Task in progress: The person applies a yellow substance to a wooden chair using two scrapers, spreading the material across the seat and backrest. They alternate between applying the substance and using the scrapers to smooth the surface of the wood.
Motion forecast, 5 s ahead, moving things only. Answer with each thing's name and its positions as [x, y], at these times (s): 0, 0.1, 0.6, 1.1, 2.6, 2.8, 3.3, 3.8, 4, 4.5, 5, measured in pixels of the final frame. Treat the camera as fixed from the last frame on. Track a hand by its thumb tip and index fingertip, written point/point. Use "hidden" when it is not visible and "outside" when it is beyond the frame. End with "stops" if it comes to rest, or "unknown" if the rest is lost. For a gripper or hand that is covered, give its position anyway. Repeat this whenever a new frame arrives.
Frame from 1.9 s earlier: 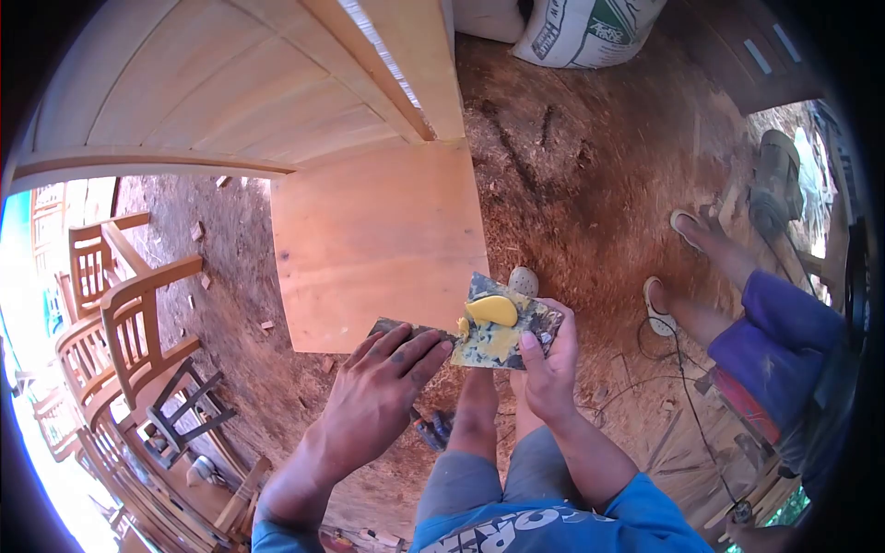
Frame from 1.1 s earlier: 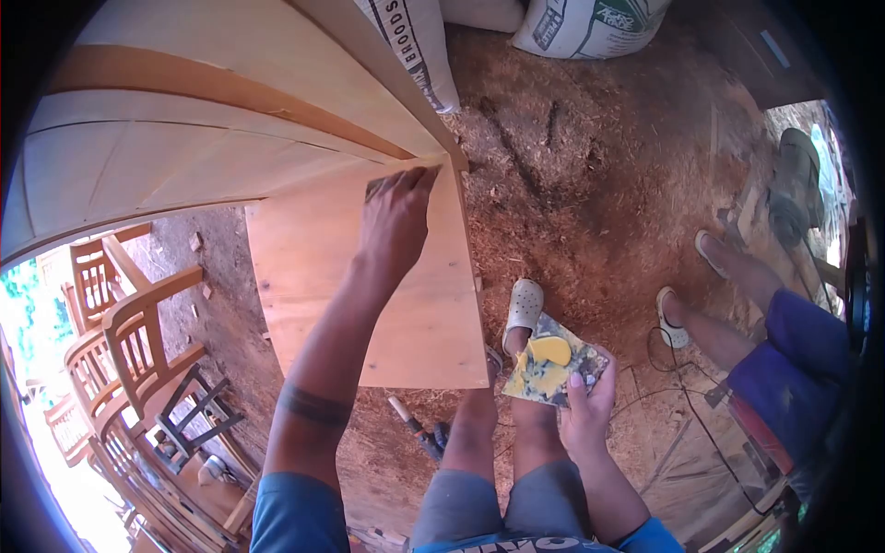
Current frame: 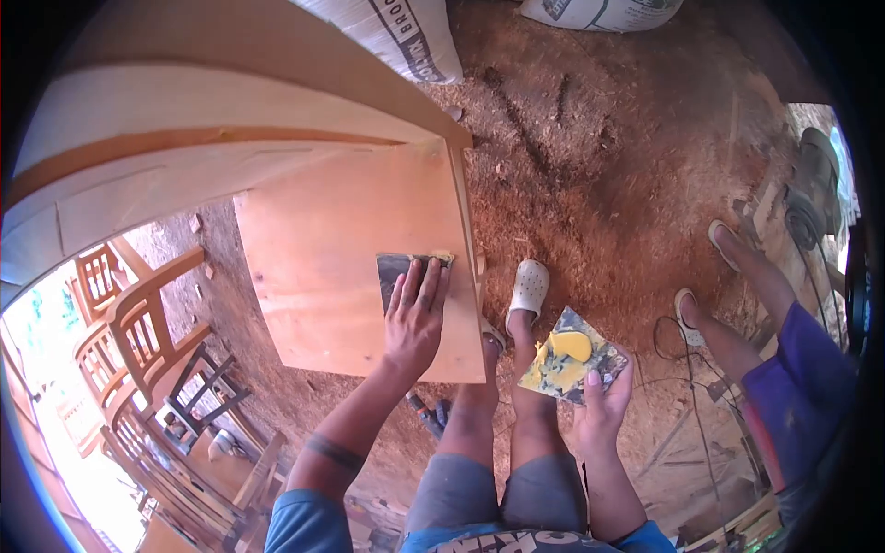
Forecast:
dark metal scraper blade: [409, 281] [410, 292] [405, 307] [367, 249] [417, 312] [424, 324] [419, 322] [472, 391] [457, 409] [432, 425] [377, 431]
scraper with yellow putty blob: [571, 359] [568, 362] [555, 374] [550, 380] [553, 384] [548, 386] [550, 388] [552, 404] [542, 402] [496, 406] [479, 414]
left hand: [424, 308]/[443, 269] [421, 321]/[444, 285] [413, 313]/[440, 284] [375, 278]/[401, 231] [432, 336]/[450, 299] [441, 348]/[458, 313] [432, 341]/[452, 302] [462, 408]/[485, 362] [446, 428]/[468, 382] [442, 461]/[451, 448] [379, 471]/[404, 449]
right hand: [597, 371]/[602, 346] [593, 375]/[599, 349] [577, 386]/[584, 360] [573, 393]/[580, 366] [571, 396]/[579, 369] [568, 398]/[575, 372] [569, 397]/[576, 372] [574, 406]/[576, 369] [564, 408]/[568, 371] [513, 422]/[525, 389] [497, 428]/[511, 400]

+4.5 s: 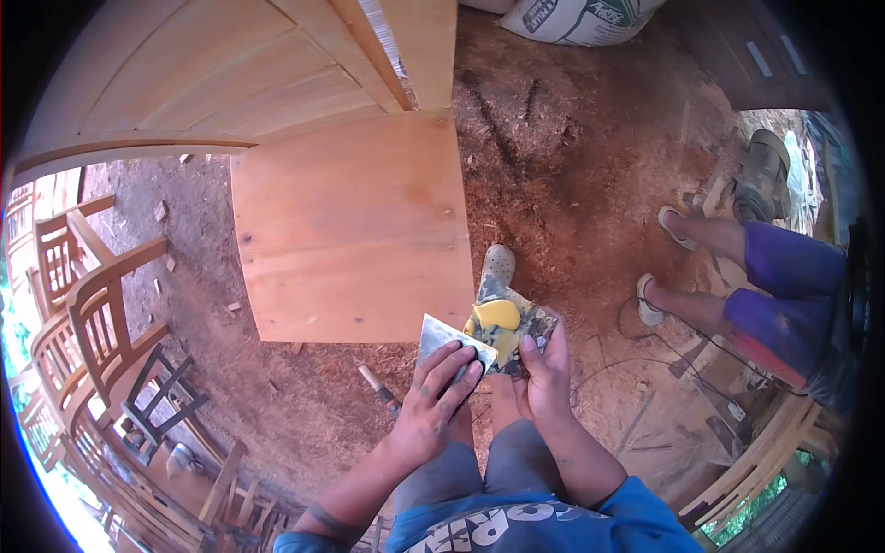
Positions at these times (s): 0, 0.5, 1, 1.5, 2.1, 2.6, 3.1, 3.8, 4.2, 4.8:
dark metal scraper blade: [452, 348] [399, 356] [385, 302] [390, 290] [406, 322] [428, 337] [437, 344] [426, 322] [466, 390] [444, 417]
scraper with yellow putty blob: [509, 326] [492, 339] [530, 329] [538, 342] [535, 342] [536, 341] [536, 348] [539, 354] [538, 353] [525, 382]
left hand: [460, 393]/[478, 362] [400, 406]/[431, 369] [396, 326]/[412, 286] [403, 314]/[417, 275] [419, 337]/[437, 306] [447, 362]/[457, 330] [452, 361]/[461, 333] [445, 340]/[454, 308] [459, 416]/[474, 374] [448, 461]/[473, 429]
right hand: [529, 336]/[532, 310] [513, 347]/[521, 322] [550, 340]/[558, 317] [559, 353]/[566, 331] [555, 353]/[561, 331] [557, 354]/[563, 333] [556, 358]/[562, 337] [559, 367]/[567, 345] [558, 365]/[563, 341] [543, 391]/[549, 357]

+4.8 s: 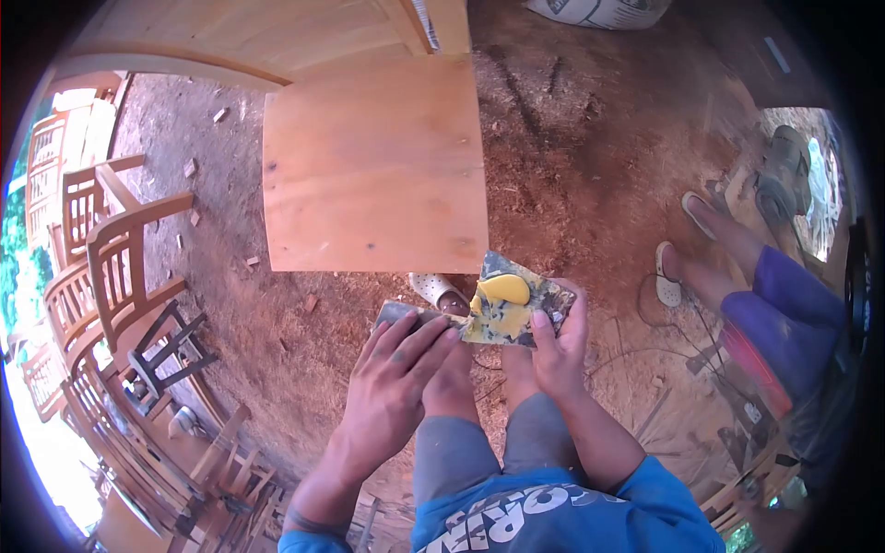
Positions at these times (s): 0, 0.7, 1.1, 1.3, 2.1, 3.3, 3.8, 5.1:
dark metal scraper blade: [418, 321] [348, 283] [345, 282] [333, 262] [265, 275] [266, 279] [250, 218] [249, 192]
scraper with yellow putty blob: [514, 304] [460, 303] [451, 313] [448, 317] [436, 328] [368, 308] [366, 294] [346, 266]
left hand: [418, 377]/[448, 337] [355, 300]/[366, 270] [349, 292]/[364, 263] [346, 280]/[356, 246] [274, 286]/[287, 257] [257, 289]/[278, 268] [251, 231]/[268, 206] [243, 211]/[265, 189]
right hand: [534, 314]/[543, 281] [476, 312]/[489, 292] [465, 324]/[480, 303] [462, 327]/[477, 306] [449, 336]/[462, 314] [375, 313]/[390, 292] [370, 299]/[389, 279] [354, 272]/[369, 252]

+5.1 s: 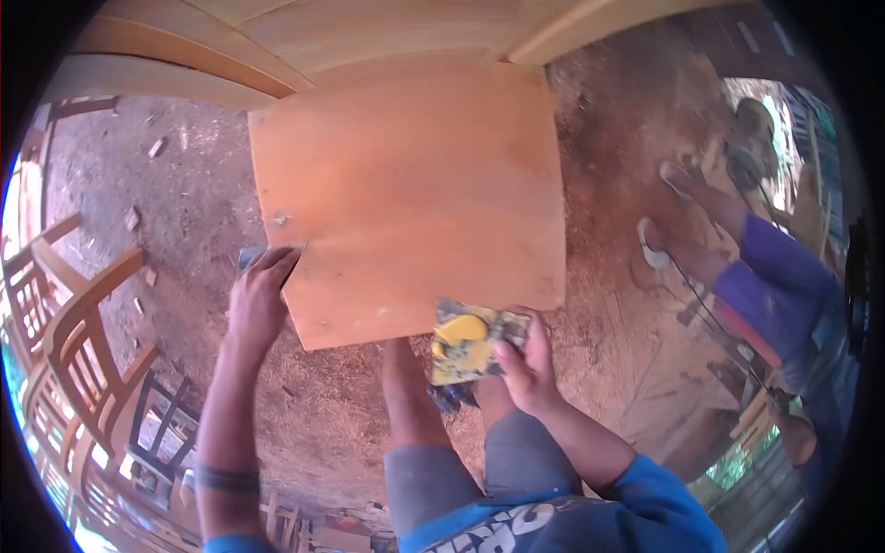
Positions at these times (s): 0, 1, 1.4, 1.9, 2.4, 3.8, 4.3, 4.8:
dark metal scraper blade: [267, 259] [250, 232] [236, 222] [235, 220] [228, 260] [243, 281] [286, 310] [286, 310]
scraper with yellow putty blob: [476, 341] [443, 373] [441, 373] [440, 372] [434, 372] [431, 370] [430, 372] [439, 372]
left hand: [265, 287]/[292, 249] [274, 256]/[290, 219] [263, 241]/[289, 208] [264, 236]/[294, 220] [231, 248]/[235, 227] [245, 276]/[246, 258] [273, 290]/[249, 269] [291, 232]/[290, 222]
right hand: [497, 348]/[497, 318] [465, 381]/[471, 354] [465, 383]/[472, 353] [461, 380]/[472, 348] [460, 380]/[465, 349] [456, 378]/[463, 347] [455, 379]/[462, 345] [460, 381]/[472, 347]

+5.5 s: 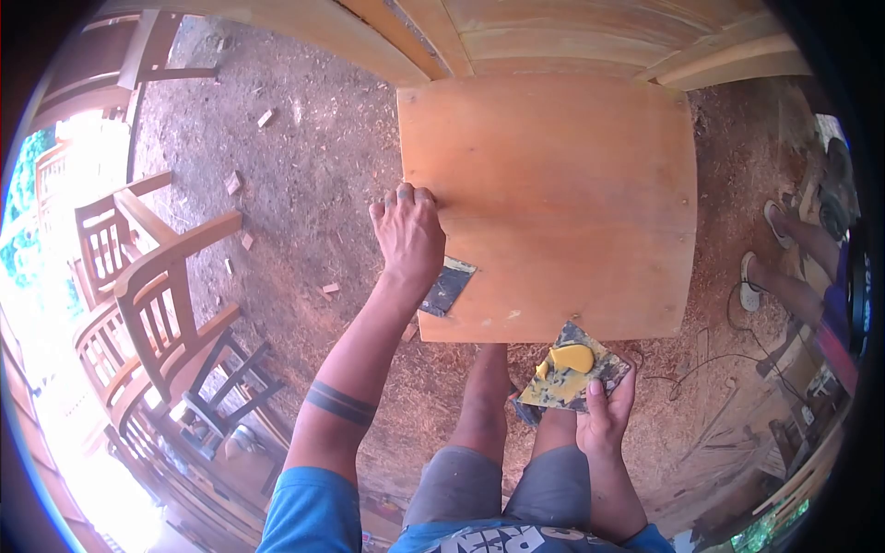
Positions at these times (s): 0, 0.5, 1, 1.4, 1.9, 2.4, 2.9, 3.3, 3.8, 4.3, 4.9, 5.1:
dark metal scraper blade: [447, 285] [447, 285] [447, 285] [380, 339] [429, 400] [407, 413] [400, 254] [395, 260] [365, 122] [377, 95] [418, 154] [439, 163]
scraper with yellow putty blob: [571, 371] [572, 371] [573, 368] [570, 370] [526, 367] [541, 357] [578, 342] [570, 349] stops
left hand: [423, 213]/[425, 204] [429, 217]/[428, 209] [376, 282]/[378, 281] [404, 349]/[393, 325] [429, 413]/[446, 384] [406, 417]/[460, 394] [414, 277]/[440, 239] [409, 283]/[440, 258] [380, 148]/[409, 103] [382, 127]/[424, 89] [414, 181]/[458, 149] [452, 196]/[484, 162]
right hand: [596, 380]/[606, 350] [596, 382]/[604, 355] [597, 381]/[607, 352] [594, 385]/[607, 350] [557, 379]/[567, 338] [569, 377]/[585, 343] [602, 363]/[614, 331] [597, 367]/[607, 336] stops

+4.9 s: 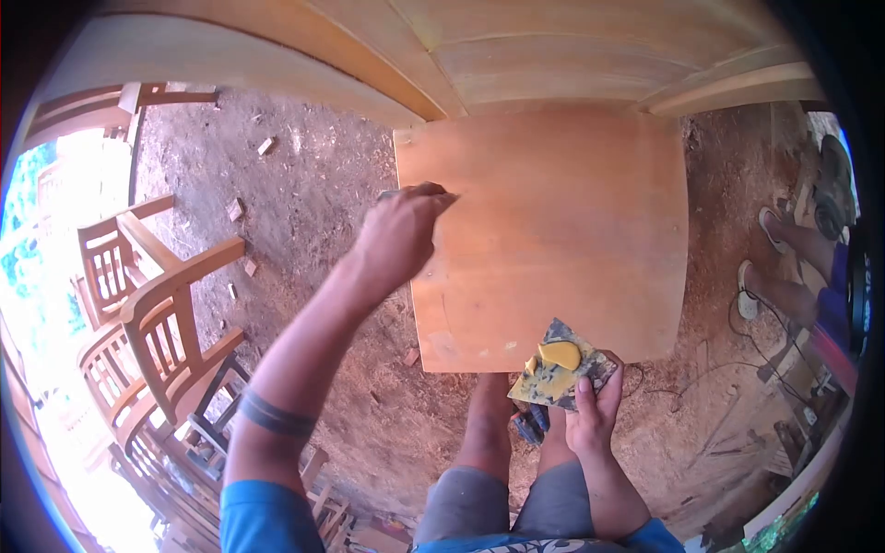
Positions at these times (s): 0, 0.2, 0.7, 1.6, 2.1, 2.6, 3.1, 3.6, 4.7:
dark metal scraper blade: [415, 198] [433, 205] [435, 221] [445, 328] [448, 330] [474, 358] [547, 297] hidden [697, 322]
scraper with yellow putty blob: [561, 368] [562, 368] [598, 369] [624, 365] [601, 376] [631, 377] [691, 371] [744, 370] [745, 402]
left hand: [412, 220]/[451, 188] [448, 232]/[476, 198] [432, 237]/[471, 205] [458, 348]/[474, 310] [466, 344]/[475, 310] [477, 375]/[499, 343] [533, 335]/[564, 287] [645, 389]/[650, 370] [698, 330]/[691, 329]
right hand: [586, 379]/[592, 353] [587, 378]/[592, 352] [623, 380]/[626, 354] [645, 377]/[650, 349] [625, 383]/[629, 353] [655, 384]/[654, 357] [711, 380]/[710, 360] [755, 385]/[760, 362] [753, 416]/[761, 389]

